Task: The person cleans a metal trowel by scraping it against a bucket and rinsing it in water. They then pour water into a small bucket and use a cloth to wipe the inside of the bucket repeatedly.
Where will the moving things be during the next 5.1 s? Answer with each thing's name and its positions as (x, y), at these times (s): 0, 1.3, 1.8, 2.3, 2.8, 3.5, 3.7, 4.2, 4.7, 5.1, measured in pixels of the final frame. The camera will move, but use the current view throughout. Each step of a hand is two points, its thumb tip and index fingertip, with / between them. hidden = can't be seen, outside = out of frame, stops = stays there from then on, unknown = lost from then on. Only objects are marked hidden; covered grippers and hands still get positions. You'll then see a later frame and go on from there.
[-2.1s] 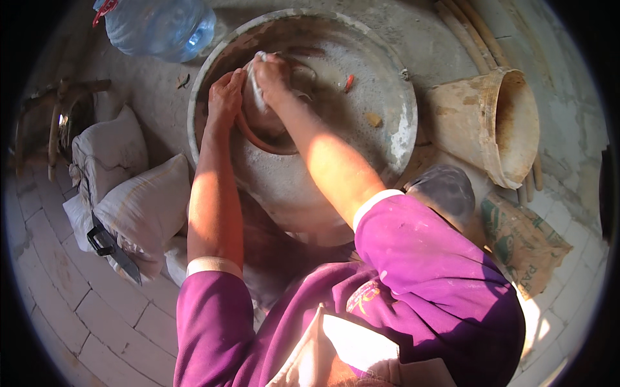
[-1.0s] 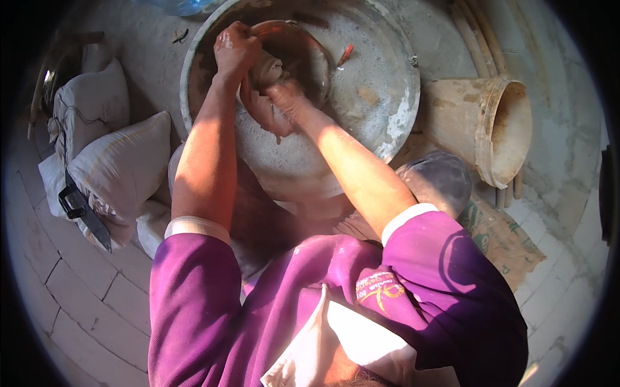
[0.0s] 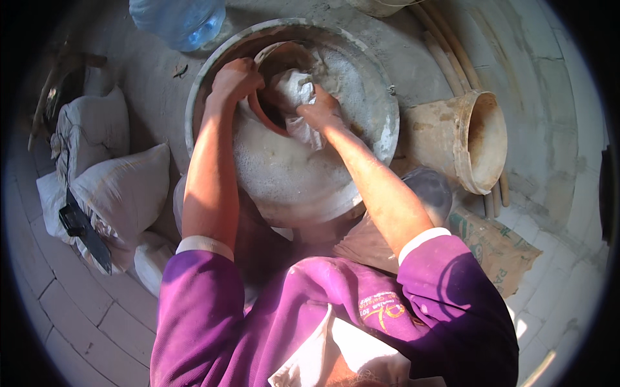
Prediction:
small orange bucket with wire handle: (289, 92) (298, 112) (285, 118) (292, 115) (293, 121) (286, 125) (288, 115) (289, 113) (293, 121) (290, 130)
white cloth rag: (298, 102) (309, 117) (364, 83) (297, 73) (286, 88) (278, 108) (288, 98) (296, 93) (298, 101) (288, 109)
left hand: (259, 80)/(254, 77) (272, 80)/(271, 71) (256, 92)/(262, 84) (263, 100)/(269, 101) (266, 96)/(267, 94) (257, 68)/(258, 88) (253, 60)/(262, 79) (244, 54)/(262, 74) (266, 59)/(269, 86) (253, 61)/(261, 96)
right hand: (304, 107)/(311, 92) (312, 103)/(308, 96) (388, 68)/(383, 56) (301, 83)/(305, 63) (287, 89)/(291, 72) (277, 98)/(285, 81) (283, 86)/(293, 63) (292, 74)/(294, 64) (299, 77)/(297, 75) (301, 82)/(299, 78)

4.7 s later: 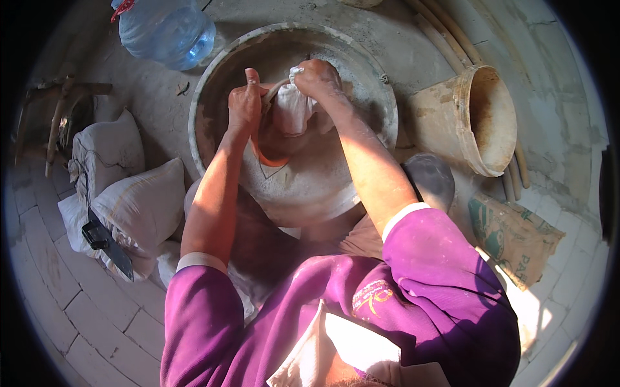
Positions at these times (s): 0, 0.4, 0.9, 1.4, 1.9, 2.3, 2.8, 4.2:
small orange bucket with wire handle: (291, 123) (290, 132) (287, 121) (295, 133) (293, 141) (294, 128) (274, 115) (289, 120)
left hand: (254, 69)/(265, 93) (244, 72)/(259, 103) (292, 79)/(284, 85) (284, 97)/(281, 93) (265, 97)/(271, 109) (270, 69)/(279, 100) (249, 106)/(246, 90) (257, 111)/(244, 109)
right hand: (290, 80)/(290, 79) (294, 84)/(293, 80) (293, 98)/(298, 95) (304, 111)/(313, 110) (295, 90)/(292, 86) (300, 90)/(300, 82) (300, 84)/(298, 78) (306, 86)/(305, 83)

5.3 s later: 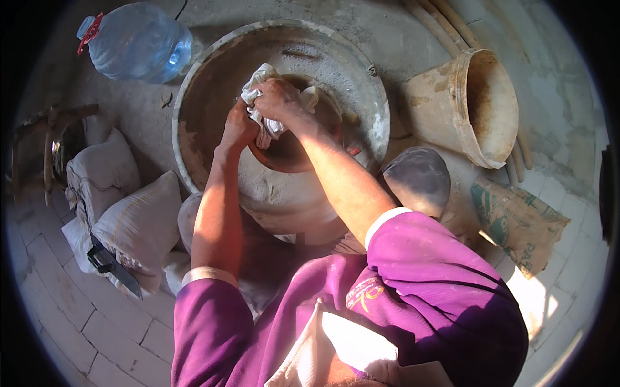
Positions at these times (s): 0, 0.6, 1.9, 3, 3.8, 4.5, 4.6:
white cloth rag: (265, 103) (269, 135) (278, 115) (278, 141) (272, 108) (269, 133) (270, 133)
left hand: (258, 112)/(256, 97) (252, 118)/(249, 97) (256, 104)/(256, 101) (249, 89)/(247, 89) (250, 99)/(250, 104) stops
right hand: (263, 94)/(258, 86) (269, 111)/(269, 101) (265, 99)/(259, 96) (267, 115)/(264, 106) (280, 93)/(282, 87) (259, 115)/(258, 110) (263, 111)/(263, 106)

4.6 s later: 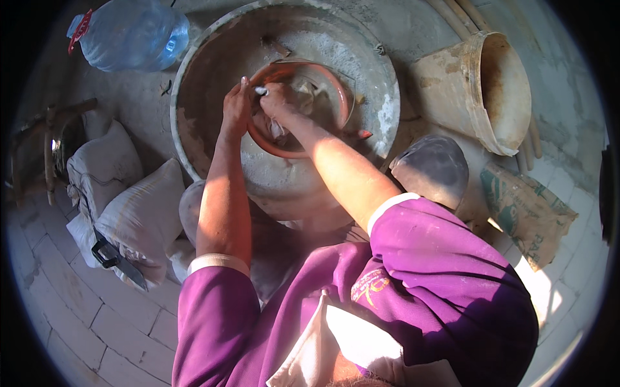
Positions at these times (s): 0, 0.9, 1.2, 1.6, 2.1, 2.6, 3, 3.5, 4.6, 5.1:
small orange bucket with wire handle: (296, 109) (303, 98) (301, 98) (296, 104) (301, 109) (307, 115) (306, 117) (292, 109) (305, 106) (296, 103)
white cloth rag: (273, 116) (273, 98) (266, 86) (283, 124) (268, 102) (282, 129) (291, 139) (276, 114) (278, 91) (280, 108)
left hand: (248, 79)/(255, 86) (252, 82)/(256, 86) (252, 84)/(254, 90) (256, 79)/(253, 85) (258, 82)/(257, 83) (260, 86)/(262, 88) (259, 81)/(258, 91) (255, 92)/(252, 88) (244, 74)/(258, 80) (254, 80)/(249, 74)
right hand: (265, 93)/(265, 89) (267, 79)/(266, 76) (273, 75)/(273, 69) (263, 105)/(262, 100) (271, 93)/(277, 94) (273, 104)/(273, 100) (277, 104)/(278, 96) (273, 87)/(280, 86) (279, 74)/(280, 74) (274, 85)/(275, 82)

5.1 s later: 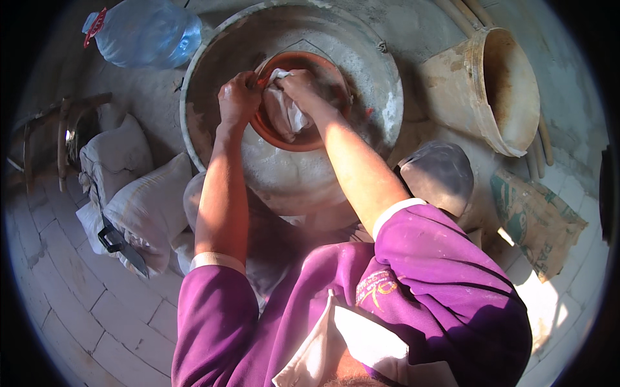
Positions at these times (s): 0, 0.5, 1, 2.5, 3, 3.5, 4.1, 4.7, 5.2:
small orange bucket with wire handle: (300, 102) (297, 101) (306, 102) (293, 101) (291, 113) (290, 116) (283, 112) (292, 108) (292, 112)
white cloth rag: (286, 106) (278, 91) (286, 111) (320, 92) (319, 93) (302, 108) (279, 127) (294, 111) hidden
left hand: (259, 79)/(255, 73) (252, 87)/(248, 65) (260, 100)/(244, 70) (262, 79)/(259, 68) (279, 81)/(270, 77) (275, 93)/(267, 86) (260, 82)/(251, 81) (275, 81)/(265, 81) (272, 85)/(259, 85)
right hand: (280, 85)/(281, 82) (276, 63)/(278, 62) (261, 85)/(267, 80) (294, 124)/(291, 109) (291, 103)/(287, 92) (279, 123)/(275, 117) (278, 130)/(279, 121) (287, 109)/(285, 102) (275, 120)/(272, 110)

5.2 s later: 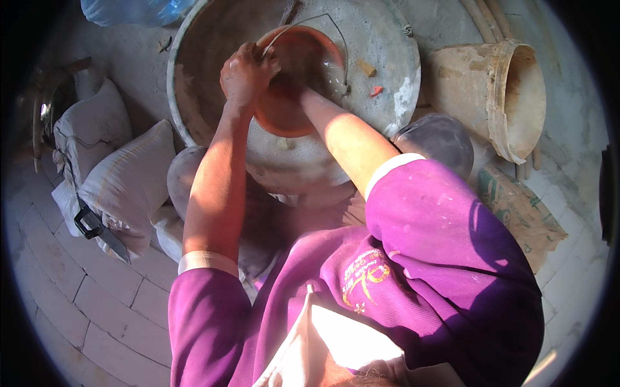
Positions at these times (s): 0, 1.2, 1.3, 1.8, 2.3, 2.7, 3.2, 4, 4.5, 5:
small orange bucket with wire handle: (297, 81) (324, 84) (323, 84) (315, 83) (315, 76) (325, 73) (331, 82) (278, 48) outside (262, 14)
white cloth rag: hidden hidden hidden (293, 96) (326, 77) (353, 64) (361, 63) (379, 63) (405, 52) (386, 42)
left hand: (279, 49)/(263, 48) (309, 54)/(294, 51) (310, 57)/(296, 53) (292, 55)/(275, 56) (289, 51)/(271, 60) (301, 43)/(285, 48) (317, 51)/(301, 47) (263, 63)/(258, 46) (164, 71)/(148, 70) (198, 50)/(192, 45)
right hand: (272, 87)/(269, 76) (299, 75)/(298, 61) (301, 74)/(300, 61) (278, 63)/(276, 56) (276, 69)/(273, 61) (310, 75)/(307, 63) (307, 94)/(310, 80) (373, 64)/(363, 46) (339, 51)/(350, 56) (378, 27)/(381, 27)

